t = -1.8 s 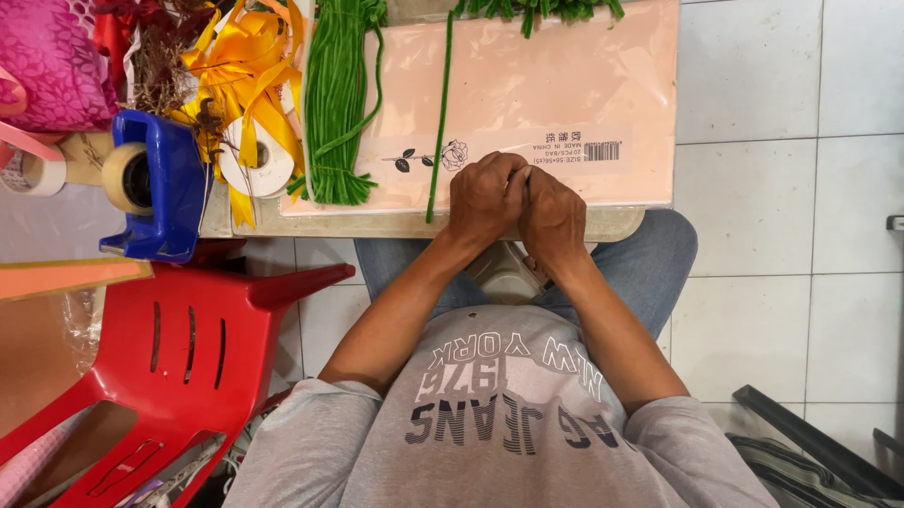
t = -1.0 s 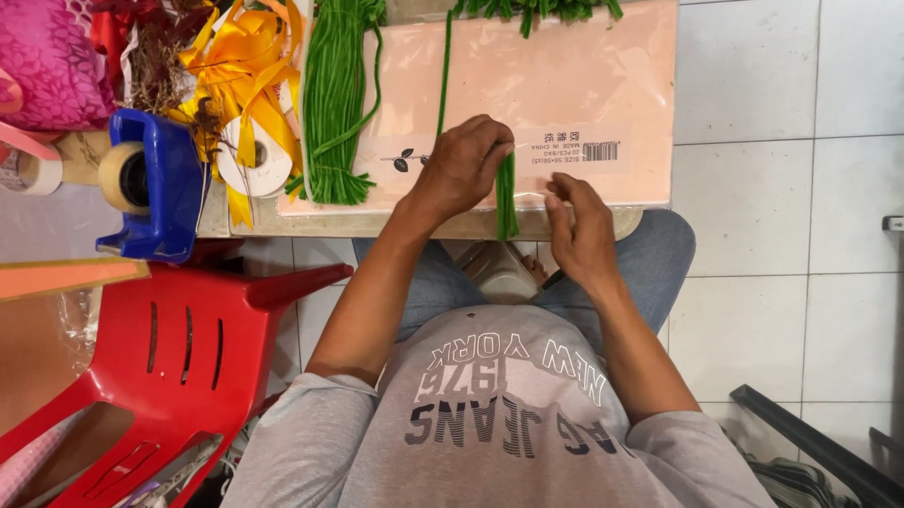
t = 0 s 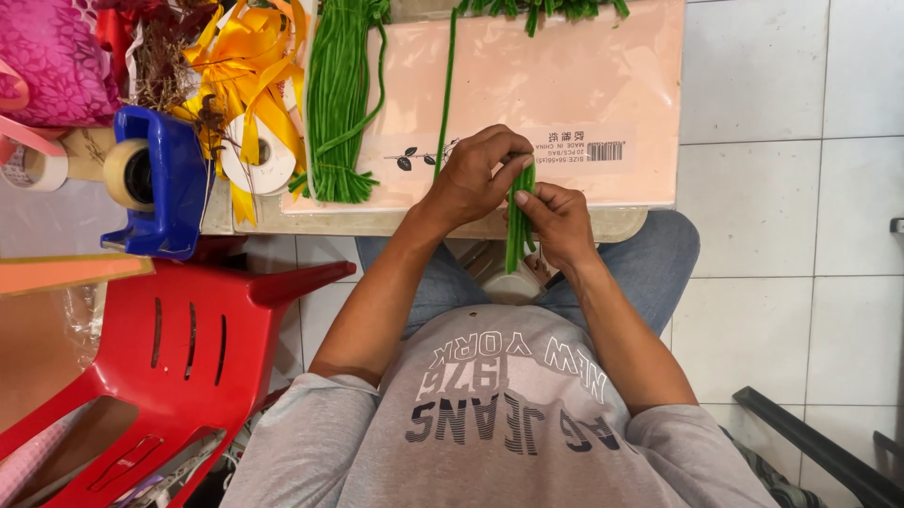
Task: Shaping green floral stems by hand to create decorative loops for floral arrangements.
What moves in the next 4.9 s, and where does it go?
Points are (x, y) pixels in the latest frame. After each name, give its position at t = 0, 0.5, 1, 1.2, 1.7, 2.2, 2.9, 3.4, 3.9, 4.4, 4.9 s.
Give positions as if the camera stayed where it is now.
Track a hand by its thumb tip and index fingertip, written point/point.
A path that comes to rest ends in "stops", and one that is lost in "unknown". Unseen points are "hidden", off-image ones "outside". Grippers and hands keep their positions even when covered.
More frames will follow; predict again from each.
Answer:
green pipe cleaner loop: (518, 212) (506, 214) (505, 214) (509, 214) (517, 174) (506, 178) (504, 174) (496, 175) (515, 156) (510, 147) (509, 158)
left hand: (527, 158)/(533, 150) (526, 156)/(519, 179) (525, 159)/(535, 163) (530, 159)/(538, 164) (538, 186)/(536, 184) (518, 162)/(524, 162) (507, 138)/(521, 153) (465, 103)/(495, 134) (526, 174)/(525, 203) (547, 186)/(538, 186) (527, 176)/(528, 205)
right hand: (518, 194)/(514, 200) (523, 185)/(508, 194) (517, 193)/(502, 205) (515, 192)/(499, 205) (518, 191)/(502, 210) (505, 209)/(491, 224) (514, 207)/(498, 230) (508, 210)/(494, 232) (513, 202)/(501, 224) (536, 190)/(538, 210) (529, 197)/(517, 208)

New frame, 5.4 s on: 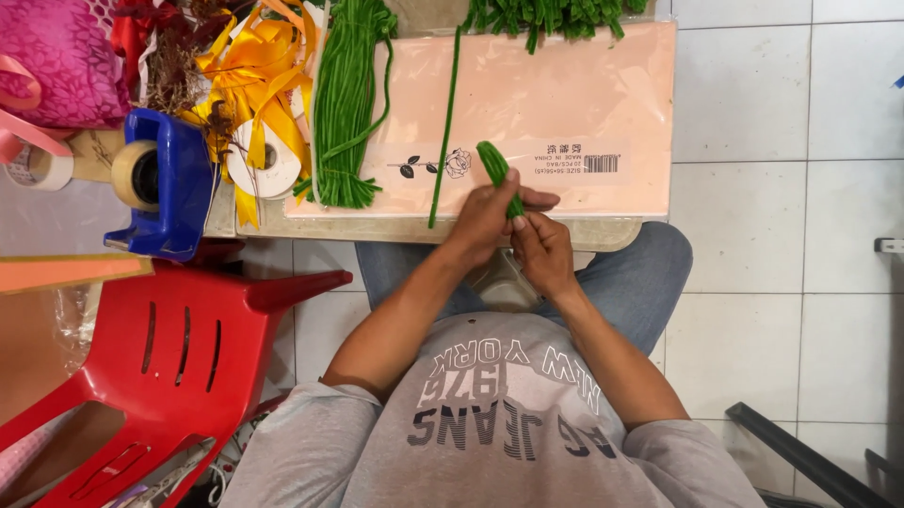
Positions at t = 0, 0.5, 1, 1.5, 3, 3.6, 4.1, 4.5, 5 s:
green pipe cleaner loop: (500, 175) (514, 187) (513, 181) (513, 180) (525, 167) (530, 169) (512, 171) (529, 180) (549, 192)
left hand: (525, 161)/(550, 193) (512, 120)/(540, 165) (493, 127)/(523, 142) (501, 125)/(530, 136) (543, 187)/(542, 207) (547, 184)/(550, 204) (550, 217)/(554, 211) (547, 221)/(538, 222) (529, 196)/(530, 195)
right hand: (518, 215)/(505, 236) (521, 226)/(505, 239) (525, 225)/(508, 235) (522, 225)/(505, 239) (530, 214)/(515, 233) (538, 212)/(522, 231) (549, 213)/(553, 242) (547, 224)/(550, 246) (572, 200)/(569, 183)

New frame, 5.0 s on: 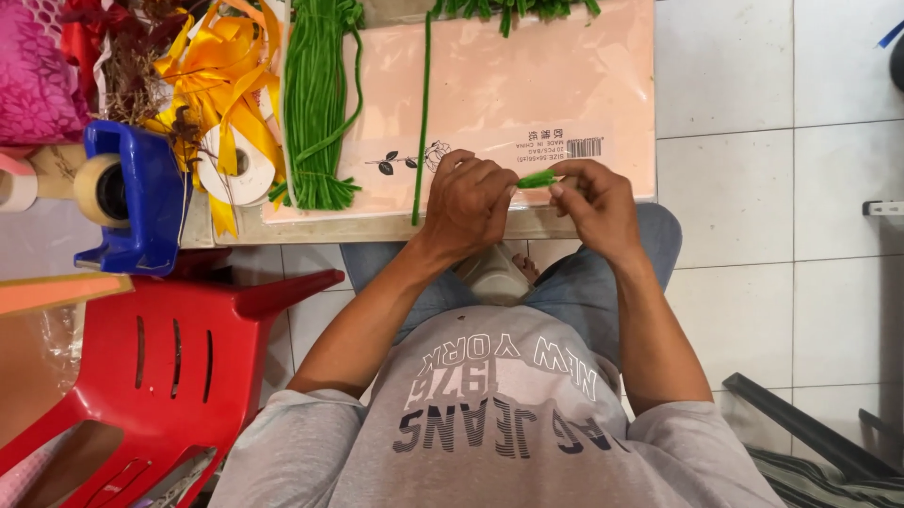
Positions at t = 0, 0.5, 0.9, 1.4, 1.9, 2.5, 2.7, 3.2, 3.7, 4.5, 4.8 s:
green pipe cleaner loop: (531, 181) (525, 173) (522, 174) (519, 199) (542, 217) (523, 184) (531, 202) (523, 202) (515, 187) (501, 161) (509, 153)
left hand: (512, 187)/(512, 186) (508, 179)/(511, 176) (505, 178)/(511, 177) (510, 197)/(512, 201) (536, 219)/(544, 220) (510, 193)/(514, 189) (520, 205)/(523, 205) (514, 198)/(517, 196) (514, 210)/(512, 212) (523, 189)/(527, 190) (516, 188)/(526, 184)
right hand: (556, 188)/(552, 171) (541, 186)/(543, 178) (538, 178)/(532, 182) (526, 197)/(526, 197) (548, 186)/(547, 187) (520, 192)/(524, 192) (528, 186)/(526, 191) (530, 193)/(522, 220) (523, 206)/(523, 216) (535, 192)/(523, 185) (530, 200)/(523, 188)

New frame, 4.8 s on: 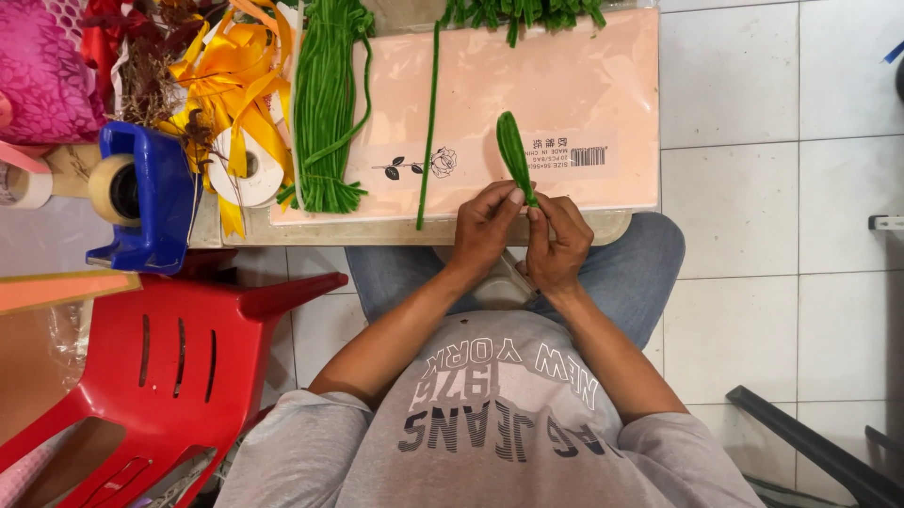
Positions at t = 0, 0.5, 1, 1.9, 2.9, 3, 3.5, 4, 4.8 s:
green pipe cleaner loop: (514, 158) (521, 156) (502, 158) (522, 158) (553, 193) (551, 190) (549, 183) (530, 165) (502, 184)
left hand: (521, 192)/(530, 188) (530, 194)/(532, 204) (519, 187)/(515, 189) (521, 193)/(524, 201) (521, 240)/(536, 232) (523, 239)/(538, 229) (524, 229)/(532, 206) (517, 213)/(516, 194) (490, 137)/(491, 160)
right hand: (534, 204)/(527, 192) (535, 208)/(516, 215) (509, 210)/(524, 193) (519, 224)/(517, 216) (555, 184)/(533, 196) (556, 182)/(534, 194) (555, 175)/(529, 180) (533, 168)/(519, 162) (501, 220)/(489, 219)

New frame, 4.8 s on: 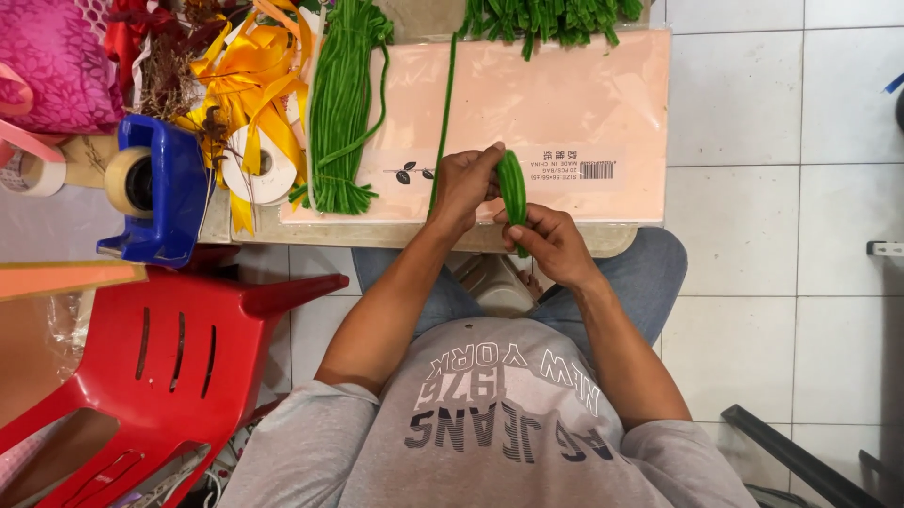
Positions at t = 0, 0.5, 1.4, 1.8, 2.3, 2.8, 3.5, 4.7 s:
green pipe cleaner loop: (513, 193) (513, 190) (526, 153) (517, 154) (547, 116) hidden hidden hidden
left hand: (503, 146)/(502, 169) (501, 150)/(502, 172) (530, 196)/(535, 209) (527, 192)/(523, 212) (512, 191)/(512, 194) (495, 202)/(494, 205) (367, 142)/(311, 92) (388, 136)/(376, 106)
right hand: (511, 228)/(498, 226) (523, 218)/(506, 215) (528, 212)/(514, 228) (525, 217)/(512, 223) (555, 175)/(543, 176) (566, 47)/(564, 53) (524, 209)/(516, 199) (451, 200)/(442, 172)

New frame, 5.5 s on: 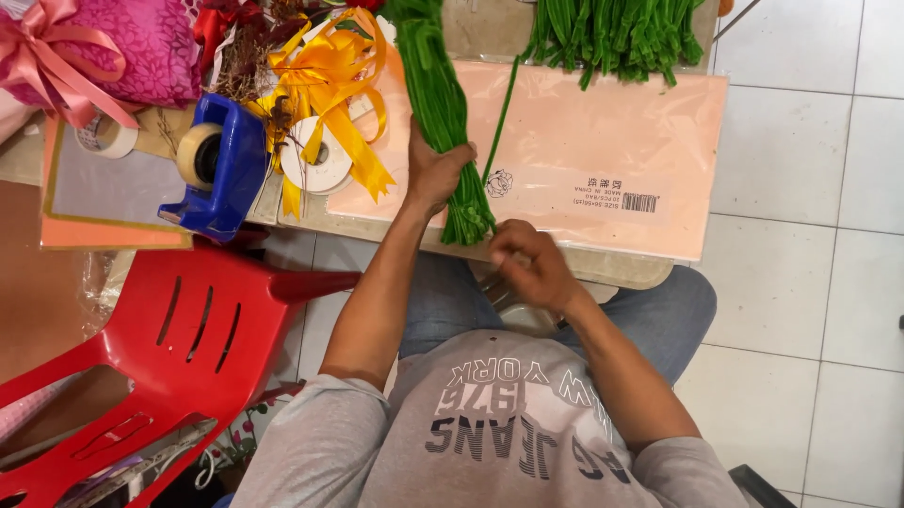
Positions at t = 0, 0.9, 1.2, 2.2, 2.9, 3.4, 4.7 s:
large bundle of green pipe cleaners: (442, 120) (439, 117) (440, 131) (525, 212) (466, 177) (416, 103) (414, 113)
left hand: (475, 152)/(448, 115) (464, 121)/(470, 118) (465, 146)/(473, 136) (507, 252)/(516, 188) (452, 227)/(455, 165) (414, 139)/(381, 76) (551, 324)/(562, 289)
right hand: (492, 255)/(490, 259) (504, 286)/(495, 283) (599, 254)/(585, 242) (594, 142)/(597, 143) (740, 183)/(732, 184) (656, 304)/(647, 303) (558, 327)/(559, 328)

